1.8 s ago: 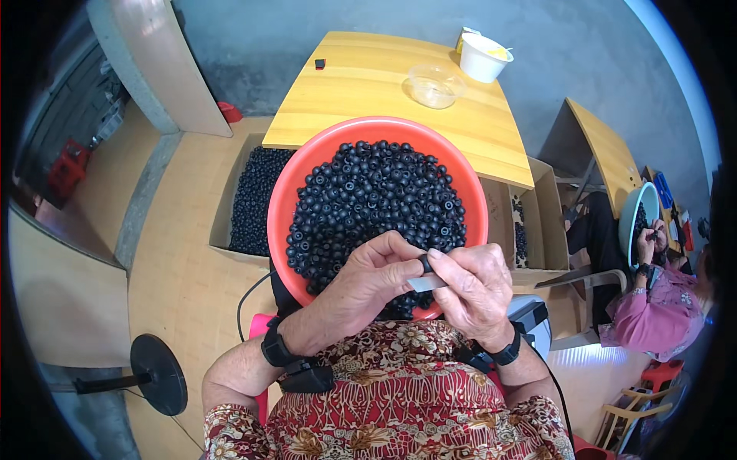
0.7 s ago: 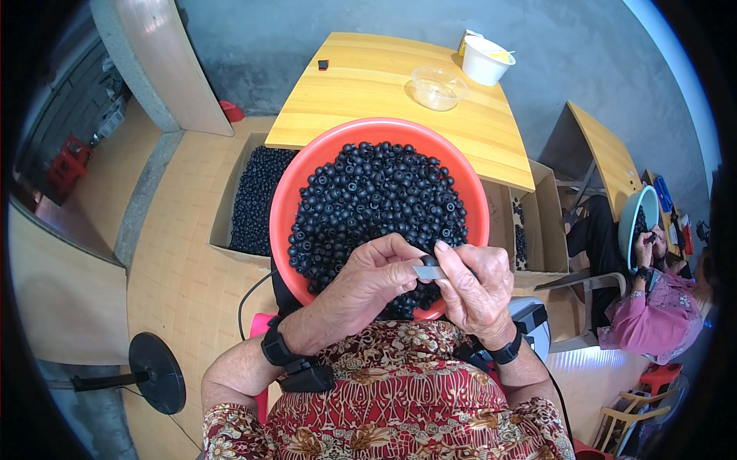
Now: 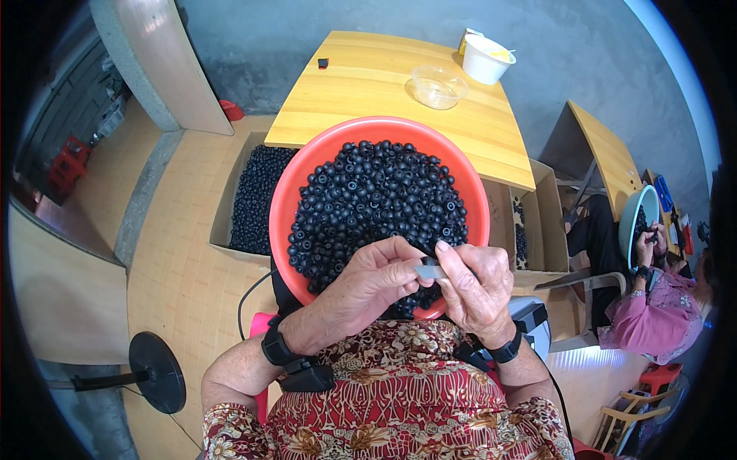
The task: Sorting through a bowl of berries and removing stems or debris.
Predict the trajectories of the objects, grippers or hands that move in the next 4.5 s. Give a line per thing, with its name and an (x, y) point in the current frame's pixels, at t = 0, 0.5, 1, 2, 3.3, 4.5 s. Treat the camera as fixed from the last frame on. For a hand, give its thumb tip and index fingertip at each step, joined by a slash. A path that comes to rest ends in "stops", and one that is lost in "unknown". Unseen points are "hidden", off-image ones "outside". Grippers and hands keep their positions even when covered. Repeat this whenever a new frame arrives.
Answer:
small knife with blue handle: (438, 273) (450, 243) (425, 296) (451, 236) (436, 291) (438, 272)
left hand: (410, 269)/(419, 263) (414, 269)/(420, 267) (408, 261)/(409, 258) (379, 263)/(378, 243) (416, 271)/(422, 253) (417, 272)/(421, 257)
right hand: (436, 277)/(438, 248) (448, 252)/(455, 224) (432, 280)/(425, 263) (449, 247)/(454, 225) (438, 283)/(432, 266) (439, 278)/(439, 247)

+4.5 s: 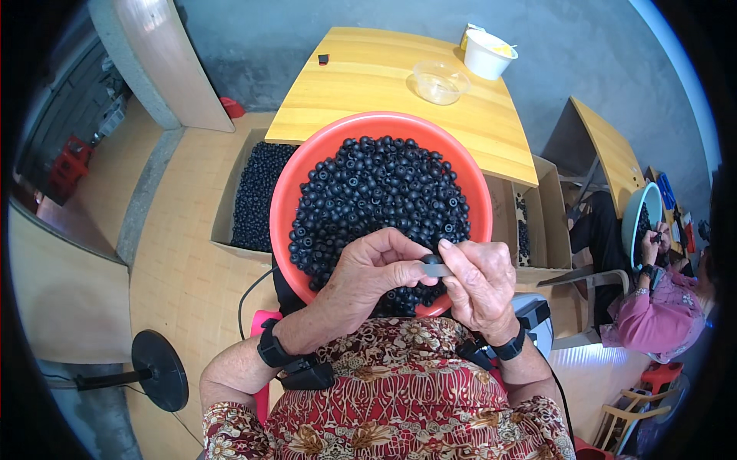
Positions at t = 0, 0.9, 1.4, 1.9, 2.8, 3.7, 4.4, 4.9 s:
small knife with blue handle: (442, 270) (439, 268) (437, 268) (460, 236) (441, 292) (439, 283) (431, 299) (436, 278)
left hand: (421, 270)/(425, 256) (414, 269)/(418, 258) (416, 267)/(418, 259) (421, 280)/(413, 274) (416, 269)/(416, 260) (410, 258)/(417, 255) stops
right hand: (443, 276)/(443, 245) (440, 274)/(441, 244) (437, 274)/(439, 244) (458, 247)/(464, 222) (435, 290)/(435, 265) (435, 283)/(431, 257) (438, 288)/(430, 265) (441, 274)/(437, 244)

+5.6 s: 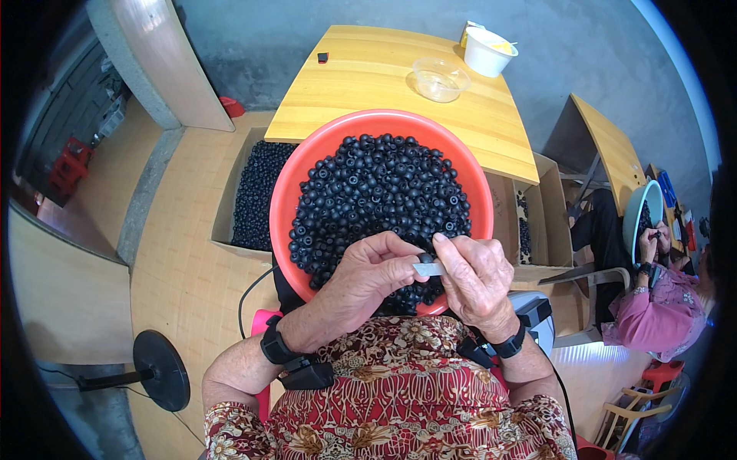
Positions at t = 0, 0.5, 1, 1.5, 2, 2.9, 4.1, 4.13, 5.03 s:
small knife with blue handle: (434, 269) (434, 266) (446, 271) (434, 287) (445, 275) (464, 226) (440, 274) (439, 275) (431, 275)
round black berry-like bead: (425, 260) (423, 260) (420, 256) (422, 258) (373, 207) hidden hidden hidden hidden
left hand: (410, 265)/(415, 257) (410, 266)/(416, 259) (406, 256)/(411, 250) (409, 258)/(413, 254) (360, 208)/(360, 205) (381, 230)/(384, 219) (420, 257)/(424, 242) (421, 257)/(424, 242) (425, 266)/(431, 251)
right hand: (441, 266)/(437, 238) (446, 257)/(439, 227) (438, 268)/(440, 239) (435, 282)/(428, 259) (441, 264)/(438, 256) (460, 232)/(467, 226) (442, 278)/(446, 249) (440, 279)/(443, 250) (436, 282)/(435, 257)

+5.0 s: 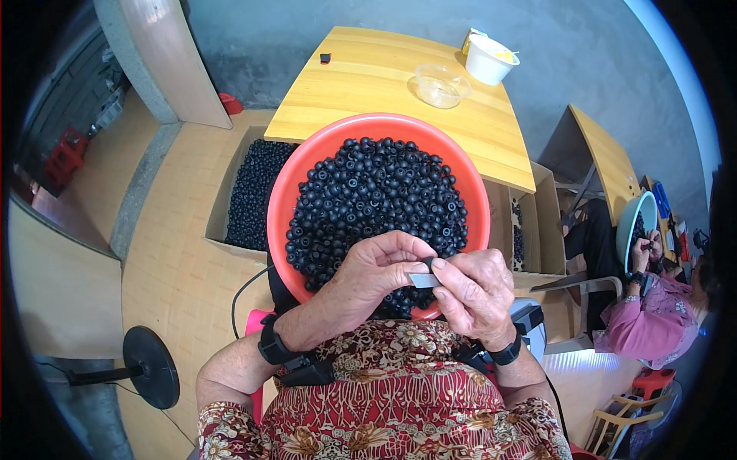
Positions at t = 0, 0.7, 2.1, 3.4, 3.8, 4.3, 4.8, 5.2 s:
small knife with blue handle: (430, 281) (434, 274) (440, 272) (446, 275) (443, 282) (440, 289) (439, 277) (437, 271)
left hand: (423, 272)/(430, 257) (417, 270)/(420, 256) (412, 266)/(415, 257) (415, 262)/(417, 256) (412, 262)/(422, 256) (415, 271)/(426, 256) (411, 262)/(419, 251) (412, 268)/(416, 259)
right hand: (433, 287)/(434, 263) (437, 282)/(440, 261) (432, 278)/(441, 251) (434, 276)/(437, 254) (440, 281)/(435, 256) (436, 288)/(432, 261) (434, 285)/(439, 250) (435, 279)/(439, 244)

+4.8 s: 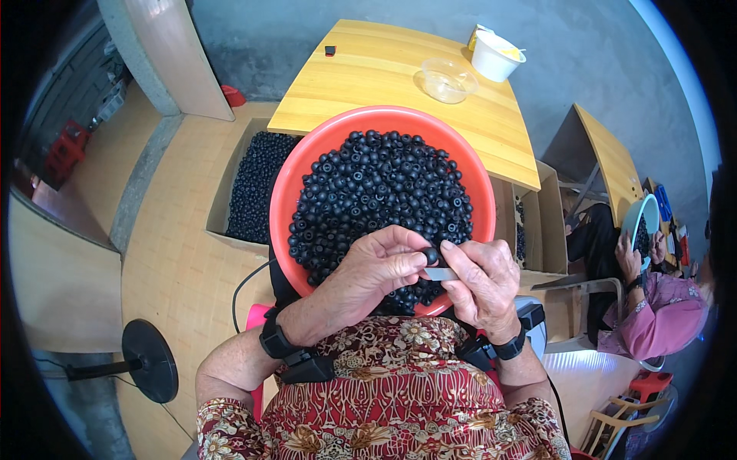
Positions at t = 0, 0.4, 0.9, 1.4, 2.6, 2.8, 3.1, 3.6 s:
small knife with blue handle: (446, 274) (443, 267) (443, 270) (443, 273) (444, 294) (449, 290) (465, 263) (496, 240)
round black berry-like bead: (431, 255) (434, 259) (433, 262) hidden (429, 262) (429, 258) (235, 122) hidden
right hand: (439, 281)/(446, 246) (441, 275)/(446, 240) (438, 277)/(444, 242) (437, 278)/(442, 244) (440, 283)/(438, 267) (442, 277)/(442, 266) (457, 257)/(461, 248) (479, 233)/(485, 225)

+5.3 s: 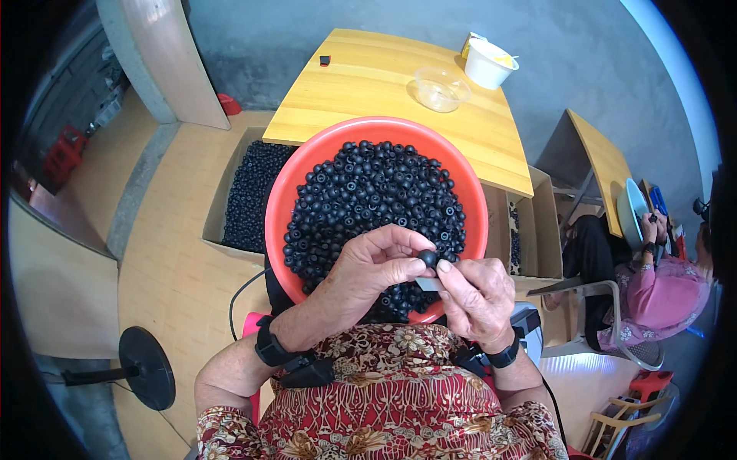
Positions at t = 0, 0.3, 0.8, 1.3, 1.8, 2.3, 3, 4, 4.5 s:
small knife with blue handle: (434, 284) (430, 279) (432, 280) (439, 271) (451, 228) (441, 283) (446, 283) (441, 289) (437, 293)
round black berry-like bead: (428, 260) (430, 264) (427, 259) (430, 263) (439, 289) (429, 268) (433, 270) (428, 268) (425, 262)
left hand: (421, 267)/(427, 248) (421, 274)/(428, 254) (416, 268)/(420, 252) (416, 269)/(421, 257) (422, 285)/(427, 278) (416, 271)/(416, 261) (420, 273)/(421, 264) (414, 268)/(417, 259) (410, 263)/(418, 255)
right hand: (440, 287)/(437, 266) (441, 287)/(436, 259) (443, 286)/(436, 267) (446, 280)/(440, 259) (462, 246)/(458, 222) (437, 282)/(445, 256) (436, 283)/(440, 259) (442, 283)/(435, 262) (435, 291)/(436, 260)

